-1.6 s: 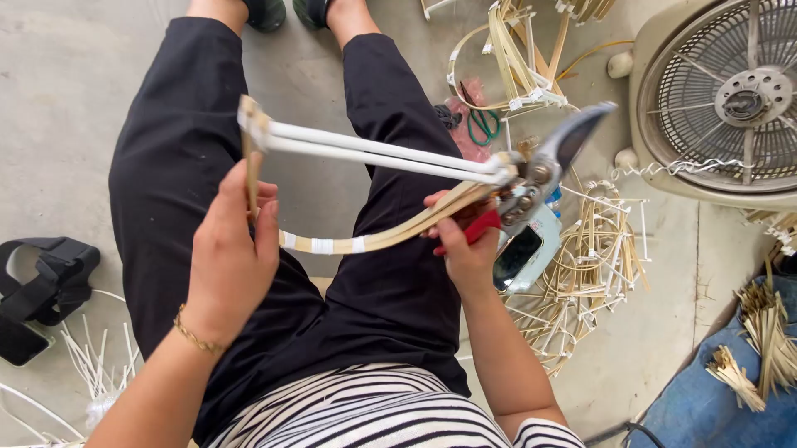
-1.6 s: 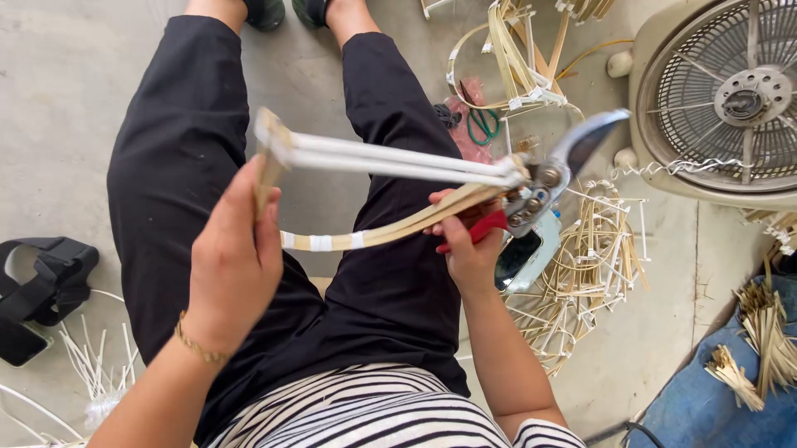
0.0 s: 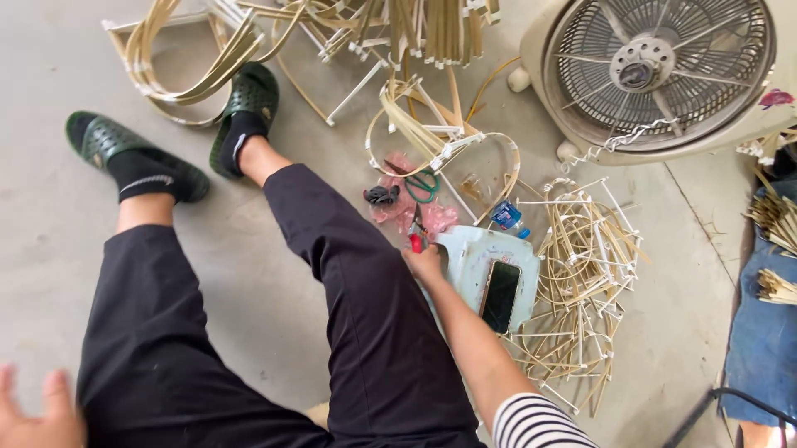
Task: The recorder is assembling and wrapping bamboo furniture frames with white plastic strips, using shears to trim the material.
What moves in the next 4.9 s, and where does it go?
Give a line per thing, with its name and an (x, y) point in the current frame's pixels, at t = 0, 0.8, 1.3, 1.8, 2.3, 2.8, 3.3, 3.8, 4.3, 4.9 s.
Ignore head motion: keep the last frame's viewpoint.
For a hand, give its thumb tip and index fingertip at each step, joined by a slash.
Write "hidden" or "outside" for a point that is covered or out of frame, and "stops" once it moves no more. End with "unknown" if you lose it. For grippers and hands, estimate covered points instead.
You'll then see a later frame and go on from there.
red-handled pruning shears: (417, 230) (397, 222) hidden hidden hidden hidden hidden hidden hidden hidden
U-shaped bamboo frame with white crossbars: (421, 124) (363, 180) (283, 283) (286, 307) (276, 369) (318, 356) outside (249, 415) outside outside
left hand: (60, 392)/(21, 387) (223, 313)/(204, 309) (106, 320)/(176, 276) (214, 368)/(221, 346) (156, 371)/(165, 351) outside/(222, 398) (270, 356)/(284, 314) (252, 363)/(263, 330) outside/(316, 427) outside/(316, 440)
right hand: (406, 248)/(432, 244) (387, 168)/(391, 166) (367, 349)/(343, 352) (318, 435)/(299, 374) outside/(307, 436) (350, 336)/(328, 327) (271, 420)/(270, 433) (347, 306)/(342, 357) (353, 402)/(369, 425) (342, 440)/outside

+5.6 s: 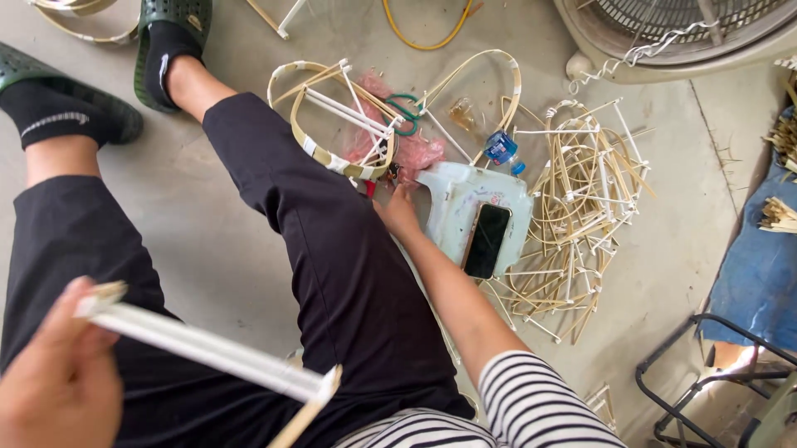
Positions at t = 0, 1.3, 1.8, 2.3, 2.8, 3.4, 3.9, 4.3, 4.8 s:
red-handled pruning shears: (384, 178) (341, 355) (334, 345) (338, 325) (267, 271) (311, 320) (320, 354) (331, 358) (334, 334)
U-shaped bamboo frame with white crossbars: (199, 380) outside outside outside outside outside outside outside outside
left hand: (120, 308)/(105, 280) (252, 382)/(275, 355) (262, 366)/(282, 357) (272, 346)/(291, 340) (16, 405)/outside (216, 369)/(232, 376) (225, 381)/(225, 391) (241, 377)/(249, 399) (258, 346)/(265, 370)
right hand: (373, 201)/(405, 182) (393, 407)/(336, 332) (376, 384)/(331, 314) (374, 335)/(341, 301) (287, 353)/(260, 295) (338, 360)/(311, 320) (355, 374)/(337, 347) (384, 396)/(321, 328) (368, 375)/(331, 297)

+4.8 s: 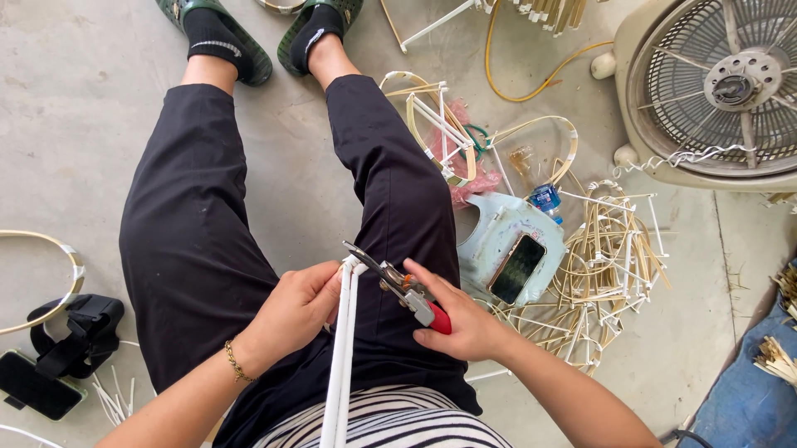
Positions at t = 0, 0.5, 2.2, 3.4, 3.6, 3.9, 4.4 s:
red-handled pruning shears: (405, 289) (424, 236) (411, 327) stops
U-shaped bamboo frame with white crossbars: (318, 367) (278, 329) (30, 202) (20, 130) stops
U-shaped bamboo frame with white crossbars: (441, 137) (441, 137) (441, 137) (334, 269) (334, 277) (369, 222) (323, 254)
left hand: (347, 273)/(341, 299) (295, 215)/(308, 213) (49, 216)/(43, 201) (182, 226)/(221, 256) (173, 230)/(233, 249) (267, 260)/(275, 221) (275, 238)/(284, 227)
right hand: (419, 340)/(410, 259) (418, 287)/(417, 256) (453, 224)/(455, 189) (394, 284)/(385, 252) (395, 324)/(388, 280) (399, 326)/(405, 279) (350, 385)/(356, 337)

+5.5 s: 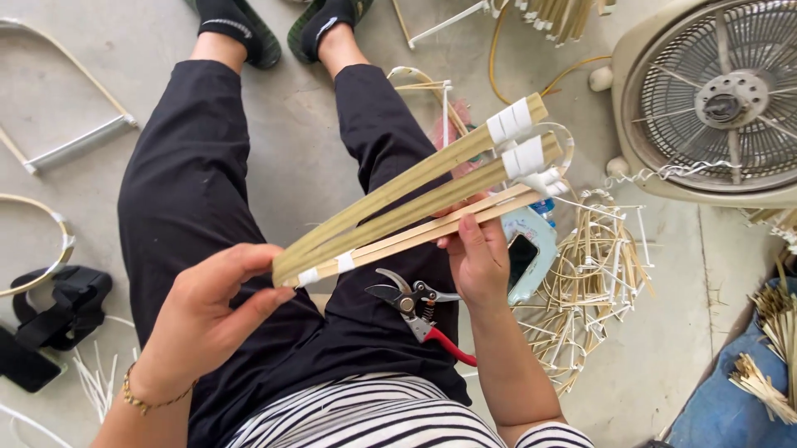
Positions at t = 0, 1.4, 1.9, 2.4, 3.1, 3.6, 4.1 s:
red-handled pruning shears: (417, 309) (408, 313) (428, 302) (417, 293) (404, 301) (402, 266) (372, 214)
U-shaped bamboo frame with white crossbars: (423, 199) (210, 318) (262, 362) (295, 364) (310, 355) (285, 336) (229, 310)
left hand: (285, 294)/(288, 262) (212, 172)/(241, 180) (318, 258)/(341, 257) (336, 272)/(354, 271) (353, 276)/(366, 273) (343, 262)/(359, 260) (145, 268)/(170, 211)
right hand: (469, 217)/(460, 185) (415, 351)/(422, 290) (452, 345)/(427, 320) (415, 348)/(404, 308) (417, 342)/(411, 268) (404, 294)/(402, 260) (346, 282)/(341, 232)

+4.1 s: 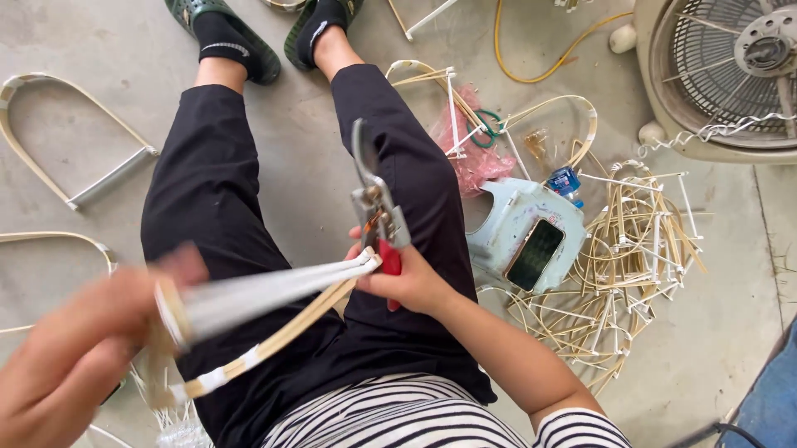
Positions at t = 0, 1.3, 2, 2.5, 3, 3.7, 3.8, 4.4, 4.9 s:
red-handled pruning shears: (377, 214) (490, 188) (465, 165) stops
U-shaped bamboo frame with white crossbars: (249, 324) hidden hidden hidden hidden hidden outside stops
U-shaped bamboo frame with white crossbars: (423, 103) (423, 103) (422, 106) (450, 102) (306, 233) (337, 226) (344, 229) (296, 274) (302, 270)
left hand: (163, 298)/(179, 241) (156, 197)/(137, 184) (173, 230)/(151, 220) (190, 219)/(162, 211) (226, 191)/(239, 169) (263, 240)/(256, 209) (264, 240)/(256, 207) (270, 234)/(270, 214) (274, 238)/(267, 209)
right hand: (359, 285)/(350, 235) (474, 221)/(476, 202) (417, 187)/(434, 155) (425, 139)/(420, 143) (407, 263)/(393, 257) (408, 257)/(412, 208) (408, 267)/(415, 216) (359, 383)/(360, 323) (365, 371)/(367, 311)

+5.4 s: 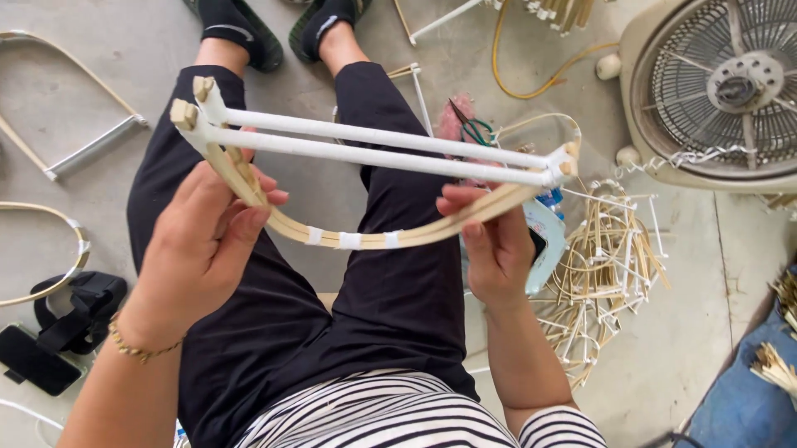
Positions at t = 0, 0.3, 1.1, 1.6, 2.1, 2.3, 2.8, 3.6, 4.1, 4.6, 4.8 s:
U-shaped bamboo frame with white crossbars: (367, 174) (455, 204) (100, 141) (69, 176) stops
U-shaped bamboo frame with white crossbars: (401, 100) (401, 100) (401, 100) (406, 128) (497, 87) (423, 109) (334, 219) (349, 279) (303, 300) (262, 341) (268, 344)
left hand: (266, 209)/(265, 164) (359, 273)/(378, 196) (91, 221)/(94, 215) (164, 228)/(129, 208) (175, 205)/(147, 189) (202, 158)/(214, 136) (259, 212)/(253, 190) (268, 220)/(283, 220) (226, 206)/(246, 194) (358, 342)/(355, 338) (368, 362)/(354, 365)
right hand: (472, 223)/(485, 176) (469, 202)/(487, 157) (473, 170)/(482, 149) (404, 180)/(404, 165) (497, 147)/(504, 134) (483, 193)/(486, 174) (420, 231)/(418, 190) (385, 358)/(396, 343) (365, 370)/(366, 356) (401, 344)/(396, 355) (391, 349)/(396, 366)

